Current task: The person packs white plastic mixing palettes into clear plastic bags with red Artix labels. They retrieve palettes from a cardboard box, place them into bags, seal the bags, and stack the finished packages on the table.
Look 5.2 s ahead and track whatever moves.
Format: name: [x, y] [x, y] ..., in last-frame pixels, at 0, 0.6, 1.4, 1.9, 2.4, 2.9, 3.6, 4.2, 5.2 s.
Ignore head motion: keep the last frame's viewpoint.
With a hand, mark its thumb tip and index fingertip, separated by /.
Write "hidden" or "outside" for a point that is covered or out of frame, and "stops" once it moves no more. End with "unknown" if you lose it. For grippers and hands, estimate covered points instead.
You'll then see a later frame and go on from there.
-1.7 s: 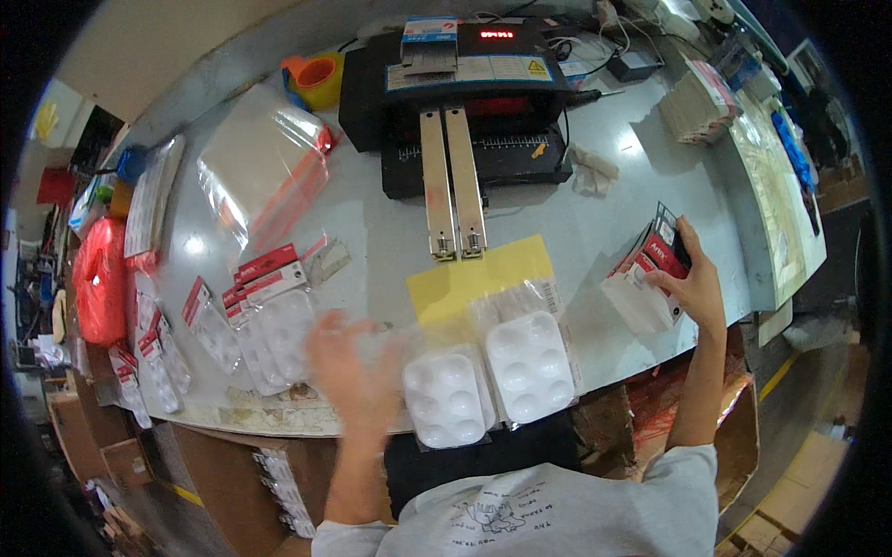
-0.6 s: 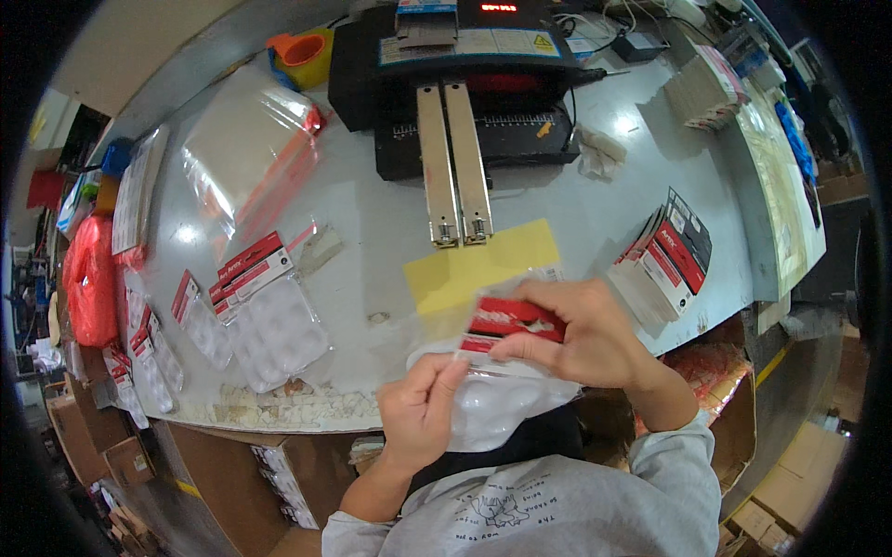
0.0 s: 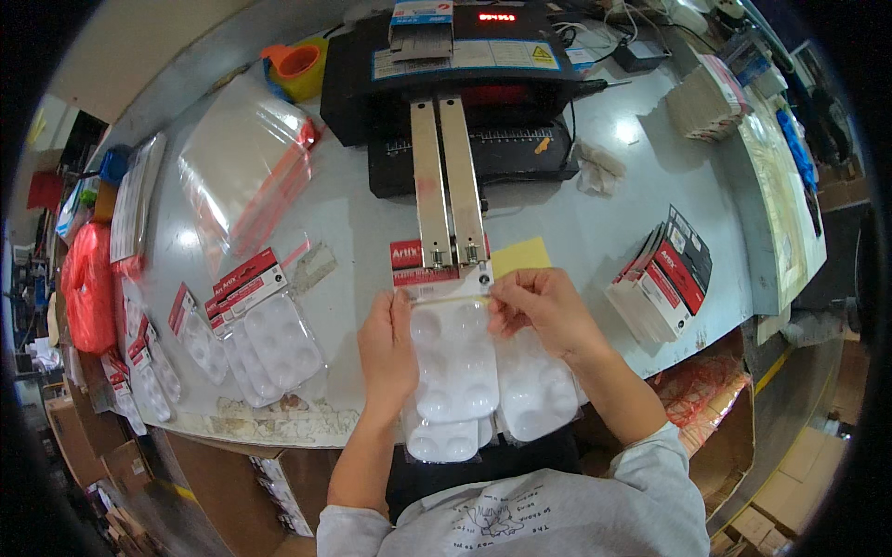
bagged white palette: [454, 359] [303, 341] [303, 341] [303, 341] [303, 341] [303, 341] [303, 341] hidden hidden
red Artix header card: [439, 266] [274, 273] stops
bagged white palette: [443, 440] [443, 440] [443, 440] [457, 441] [453, 422] [449, 345] [456, 344] [326, 341] [326, 341]
red Artix header card: hidden hidden [653, 299] [489, 363] [452, 337] [437, 253] [440, 250] [287, 287] [287, 287]
bagged white palette: hidden hidden hidden hidden hidden [452, 424] [452, 424] [452, 424] [491, 422]
red Artix header card: hidden hidden hidden hidden hidden hidden hidden [652, 290] [515, 363]
left hand: [398, 294]/[402, 314] [322, 292]/[338, 298] [399, 375]/[385, 373] [439, 393]/[443, 388] [400, 371]/[417, 377] [395, 279]/[403, 297] [394, 281]/[399, 290] [495, 341]/[473, 337] [468, 387]/[471, 385]
right hand: [497, 284]/[491, 302] [626, 276]/[662, 216] [675, 274]/[691, 248] [474, 384]/[493, 354] [512, 365]/[510, 368] [494, 271]/[488, 285] [499, 272]/[492, 271] [664, 277]/[692, 228] [510, 351]/[520, 335]

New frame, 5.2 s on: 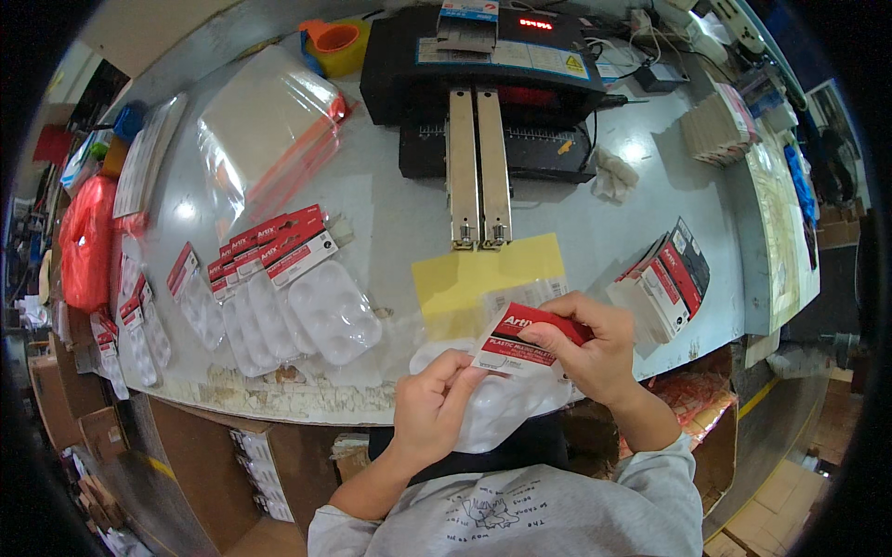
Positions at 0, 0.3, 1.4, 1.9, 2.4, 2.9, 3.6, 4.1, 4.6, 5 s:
bagged white palette: [499, 402] [504, 402] [473, 395] [486, 400] [475, 396] [472, 408] [468, 325] [297, 330] stops
red Artix header card: [530, 343] [539, 344] [482, 314] [502, 321] [484, 314] [480, 323] [459, 234] [299, 257] stops
bagged white palette: hidden hidden hidden hidden hidden hidden [457, 390] [457, 390] [484, 413] [487, 404]
red Artix header card: hidden hidden hidden hidden hidden hidden hidden [652, 295] [581, 340] [514, 347]
left hand: [478, 367]/[480, 366] [483, 367]/[486, 368] [422, 333]/[431, 334] [444, 341]/[448, 343] [425, 337]/[434, 335] [426, 345]/[432, 353] [420, 257]/[428, 278] [393, 352]/[373, 340] [452, 368]/[462, 359] [465, 370]/[464, 370]
right hand: [526, 330]/[536, 316] [531, 335]/[546, 320] [534, 351]/[529, 366] [556, 317]/[553, 305] [537, 351]/[528, 360] [531, 362]/[525, 372] [513, 259]/[502, 270] [661, 294]/[690, 240] [565, 363]/[572, 314] [508, 361]/[513, 338]

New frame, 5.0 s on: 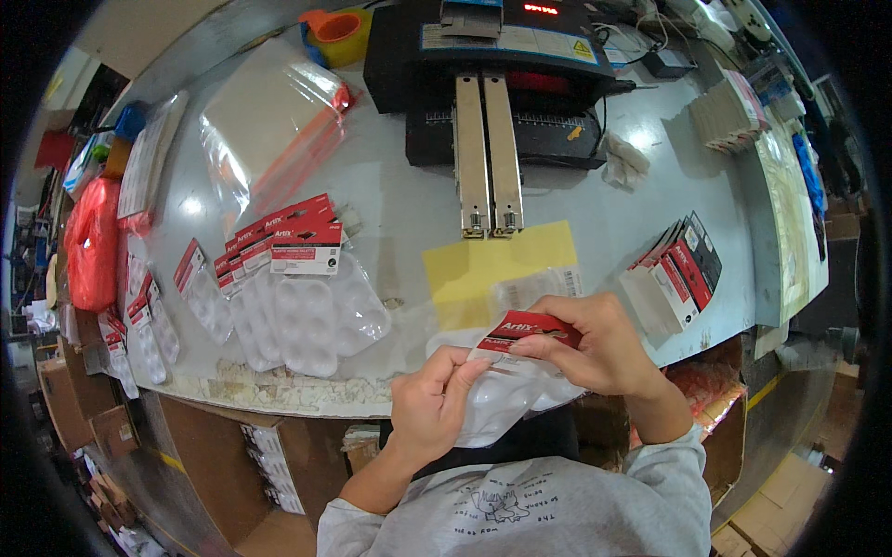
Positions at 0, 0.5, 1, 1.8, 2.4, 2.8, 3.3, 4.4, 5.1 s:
bagged white palette: [499, 397] [481, 392] [482, 309] [384, 315] [384, 315] [384, 315] [384, 315] hidden hidden
red Artix header card: [527, 338] [481, 310] [469, 224] [361, 245] stops
bagged white palette: hidden hidden [476, 384] [476, 384] [508, 402] [486, 391] [478, 316] [328, 309] [328, 309]
red Artix header card: hidden hidden hidden [675, 287] [541, 341] [487, 310] [467, 227] [267, 271] [267, 271]
bagged white palette: hidden hidden hidden hidden hidden hidden [470, 396] [472, 395] [493, 401]
red Artix header card: hidden hidden hidden hidden hidden hidden hidden [667, 292] [521, 327]
left hand: [476, 362]/[475, 361] [429, 332]/[438, 344] [427, 243]/[432, 267] [502, 321]/[488, 315] [486, 362]/[490, 362] [440, 335]/[448, 344] [429, 245]/[431, 268] [432, 348]/[432, 354] [455, 352]/[454, 346]
right hand: [520, 352]/[525, 329] [538, 342]/[532, 352] [529, 244]/[519, 257] [675, 273]/[701, 233] [534, 356]/[542, 330] [541, 343]/[539, 342] [526, 251]/[516, 268] [629, 307]/[652, 258] [536, 311]/[548, 290]

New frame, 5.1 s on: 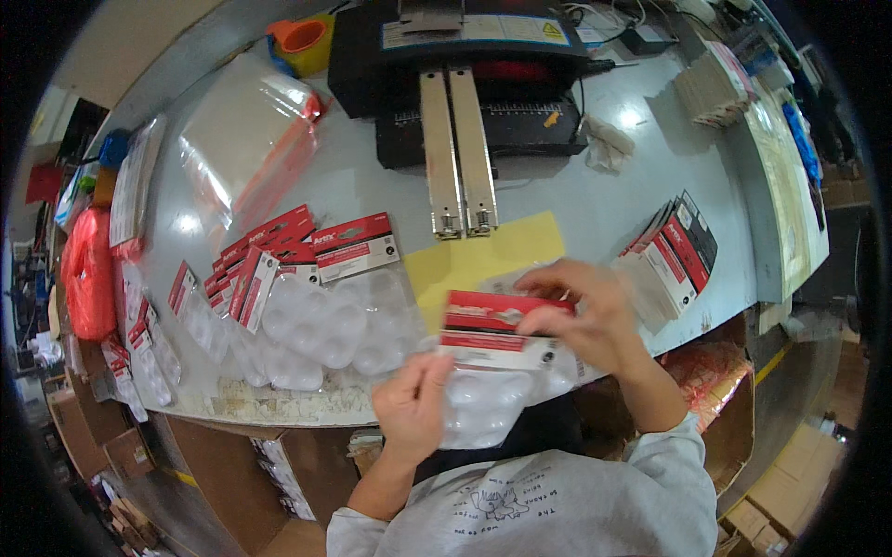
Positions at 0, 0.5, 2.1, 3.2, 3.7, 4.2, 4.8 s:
bagged white palette: [481, 405] [465, 362] [265, 354] stops
red Artix header card: [505, 329] [455, 271] [240, 292] stops
bagged white palette: hidden hidden [460, 375] [462, 385] [470, 339] [406, 335] [300, 340]
red Artix header card: hidden hidden [654, 274] [463, 307] [452, 251] [385, 244] [282, 274]
bagged white palette: hidden hidden hidden hidden hidden [534, 335] [512, 336]
left hand: [441, 357]/[441, 350] [409, 300]/[423, 314] [427, 342]/[412, 342] [412, 335]/[423, 333] [412, 272]/[424, 286] [348, 276]/[351, 278] [460, 306]/[459, 318]
right hand: [518, 312]/[531, 288] [513, 293]/[511, 308] [662, 273]/[692, 225] [522, 333]/[517, 331] [513, 264]/[506, 276] [592, 248]/[608, 198] [649, 267]/[685, 235]

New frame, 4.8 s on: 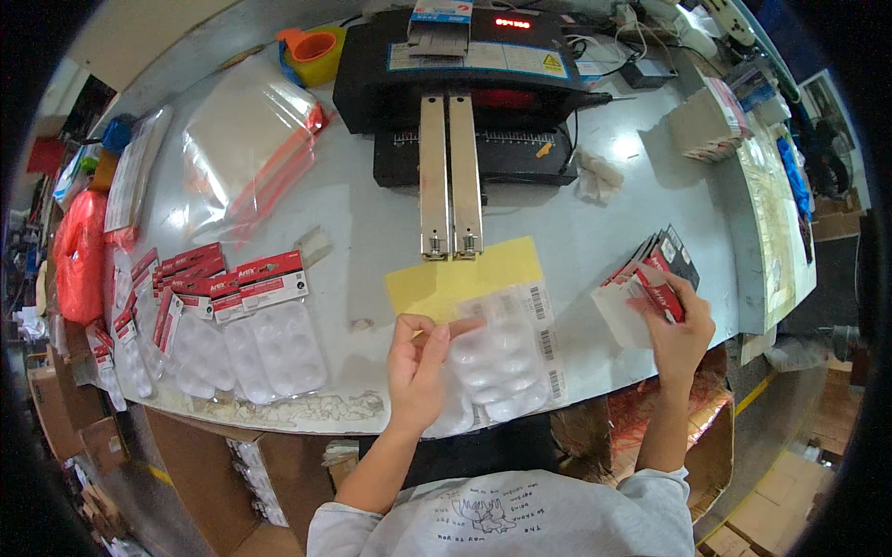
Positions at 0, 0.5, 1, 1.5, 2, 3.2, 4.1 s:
bagged white palette: [491, 356] [469, 414] [472, 411] [445, 396] [441, 330] [307, 343] [307, 343]
red Artix header card: [638, 304] [484, 337] [485, 348] [445, 314] [434, 244] [290, 274] [290, 274]
red Artix header card: hidden hidden hidden hidden hidden [548, 344] [439, 325]
left hand: [443, 325]/[441, 336] [448, 371]/[451, 373] [448, 364]/[449, 359] [396, 336]/[407, 339] [390, 263]/[396, 287] [444, 380]/[455, 368] [391, 351]/[404, 348]
right hand: [629, 297]/[666, 267] [477, 334]/[501, 324] [476, 351]/[499, 333] [507, 346]/[499, 352] [491, 269]/[487, 282] [519, 375]/[545, 323] [505, 359]/[494, 363]

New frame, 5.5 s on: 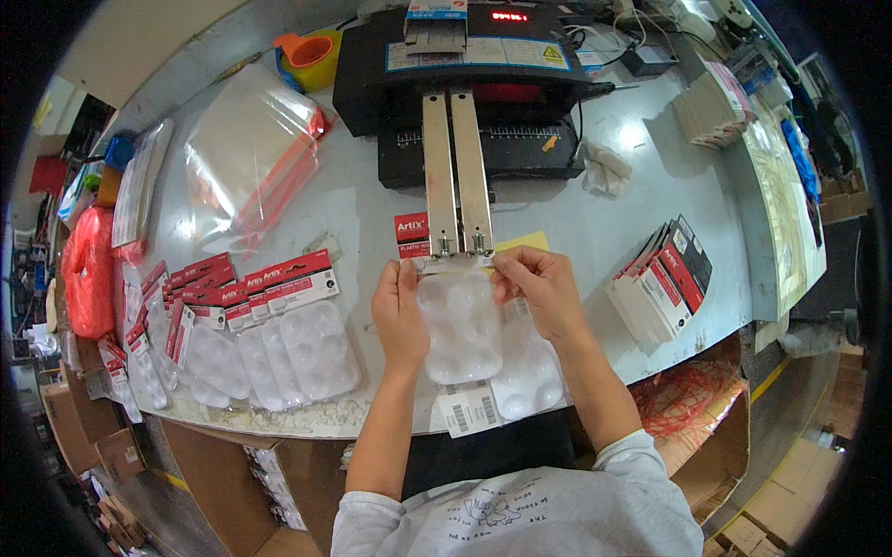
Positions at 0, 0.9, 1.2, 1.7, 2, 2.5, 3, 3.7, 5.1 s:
bagged white palette: [461, 329] [319, 347] stops
red Artix header card: [443, 241] [304, 275] stops
bagged white palette: [528, 369] [528, 369] [528, 369] [495, 418] [488, 413] [463, 394] [465, 402] [425, 346] [372, 345]
red Artix header card: hidden [649, 293] [649, 293] [521, 343] [507, 359] [462, 319] [459, 321] [414, 257] [348, 273]
bagged white palette: hidden hidden hidden hidden hidden [536, 380] [536, 380] [536, 380] [482, 408]
left hand: [404, 262]/[412, 288] [395, 333]/[371, 322] [477, 321]/[462, 323] [474, 384]/[480, 375] [465, 378]/[467, 382] [417, 348]/[430, 357] [411, 346]/[424, 358] [371, 285]/[371, 291] [444, 367]/[446, 367]
right hand: [500, 257]/[493, 269] [667, 276]/[696, 236] [659, 286]/[692, 235] [516, 357]/[541, 322] [497, 360]/[517, 343] [524, 353]/[521, 358] [520, 348]/[512, 355] [573, 259]/[584, 231] [507, 340]/[520, 313]

